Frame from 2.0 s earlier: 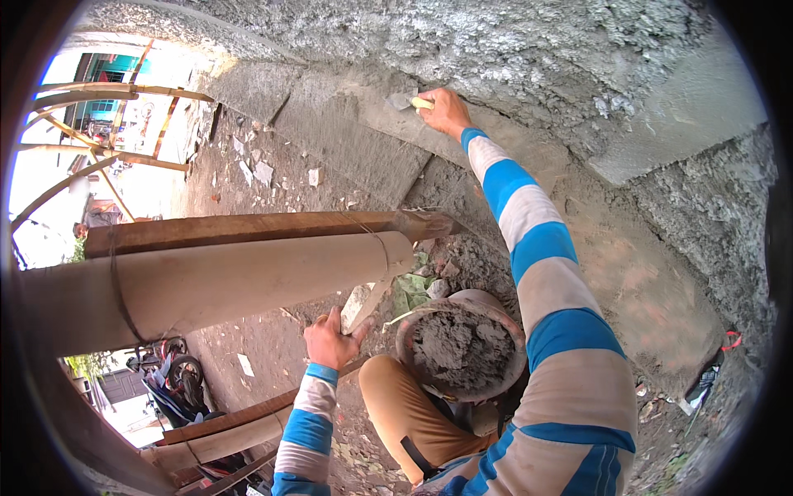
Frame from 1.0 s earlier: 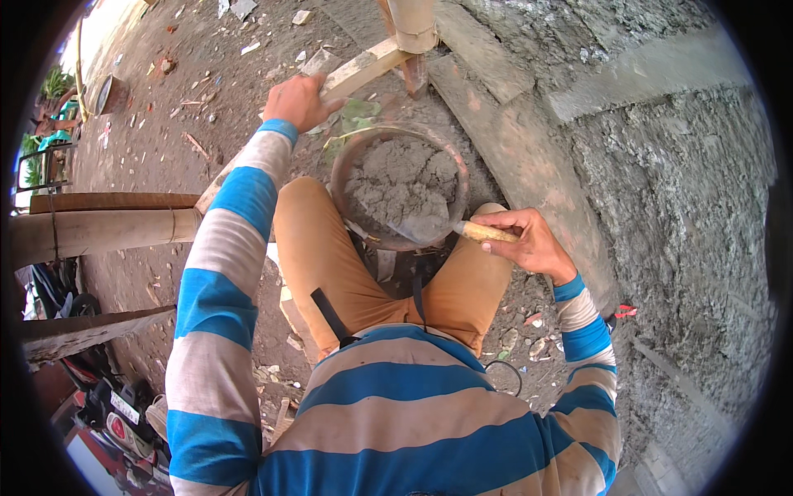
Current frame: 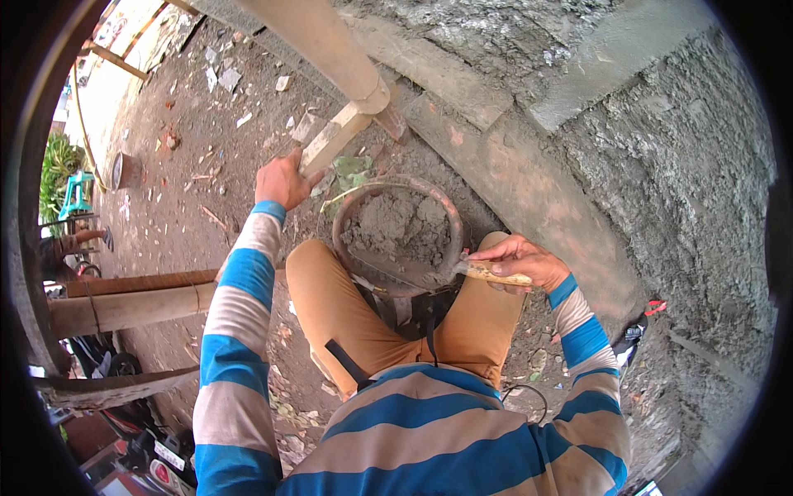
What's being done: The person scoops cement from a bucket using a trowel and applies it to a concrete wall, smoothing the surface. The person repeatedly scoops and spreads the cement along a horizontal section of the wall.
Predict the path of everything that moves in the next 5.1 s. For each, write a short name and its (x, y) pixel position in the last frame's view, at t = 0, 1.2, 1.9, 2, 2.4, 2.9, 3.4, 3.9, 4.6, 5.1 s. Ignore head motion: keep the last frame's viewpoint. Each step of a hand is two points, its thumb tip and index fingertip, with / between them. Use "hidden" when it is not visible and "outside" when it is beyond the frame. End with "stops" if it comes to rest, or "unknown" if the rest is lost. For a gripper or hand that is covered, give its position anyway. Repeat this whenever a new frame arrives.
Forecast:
metal trowel with yellow wooden handle: (454, 269) (321, 33) (351, 32) (356, 28) (374, 25) (366, 32) (375, 26) (404, 42) (443, 228) (435, 273)
left hand: (322, 171)/(299, 158) (307, 216)/(293, 205) (306, 216)/(292, 205) (307, 215)/(293, 205) (304, 217)/(291, 207) (304, 223)/(292, 213) (314, 204)/(305, 181) (313, 195)/(287, 182) (325, 169)/(303, 155) (331, 164)/(307, 140)
right hand: (496, 270)/(473, 261) (331, 33)/(327, 40) (358, 35)/(353, 38) (365, 33)/(359, 35) (384, 28)/(379, 31) (376, 37)/(380, 38) (381, 30)/(385, 31) (418, 59)/(419, 47) (480, 261)/(481, 233) (473, 297)/(462, 274)

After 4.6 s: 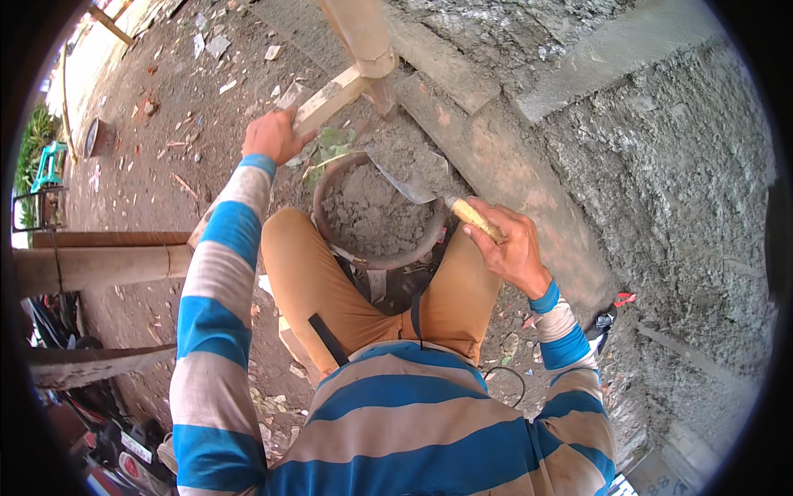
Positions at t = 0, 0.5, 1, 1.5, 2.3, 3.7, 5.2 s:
metal trowel with yellow wooden handle: (435, 193) (424, 239) (416, 225) (544, 177) (456, 149) (509, 159) (510, 184)
left hand: (314, 132)/(292, 117) (320, 128)/(298, 103) (321, 126)/(300, 103) (342, 189)/(336, 167) (314, 157)/(293, 160) (324, 159)/(293, 154) (307, 178)/(306, 181)
right hand: (471, 229)/(472, 201) (461, 265)/(452, 240) (474, 263)/(439, 243) (545, 243)/(562, 222) (463, 165)/(455, 166) (521, 180)/(512, 177) (541, 212)/(545, 191)

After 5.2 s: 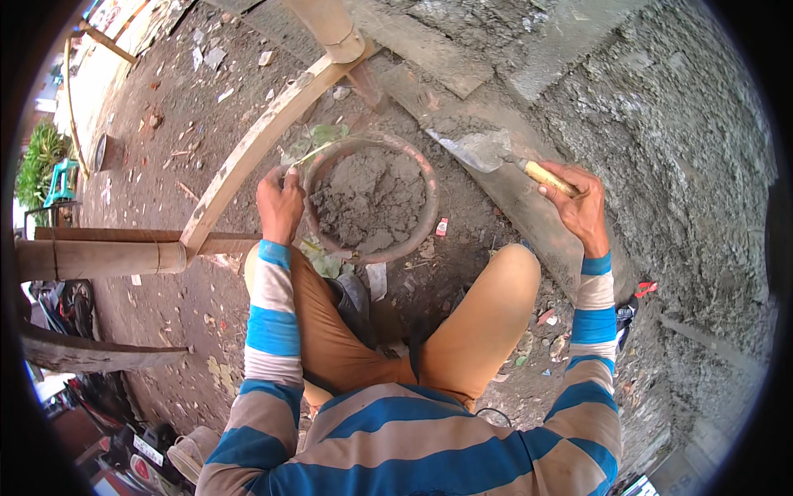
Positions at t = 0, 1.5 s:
metal trowel with yellow wooden handle: (504, 159) (525, 467)
left hand: (294, 170)/(295, 174) (341, 176)/(342, 212)
right hand: (542, 188)/(544, 163) (519, 492)/(524, 491)

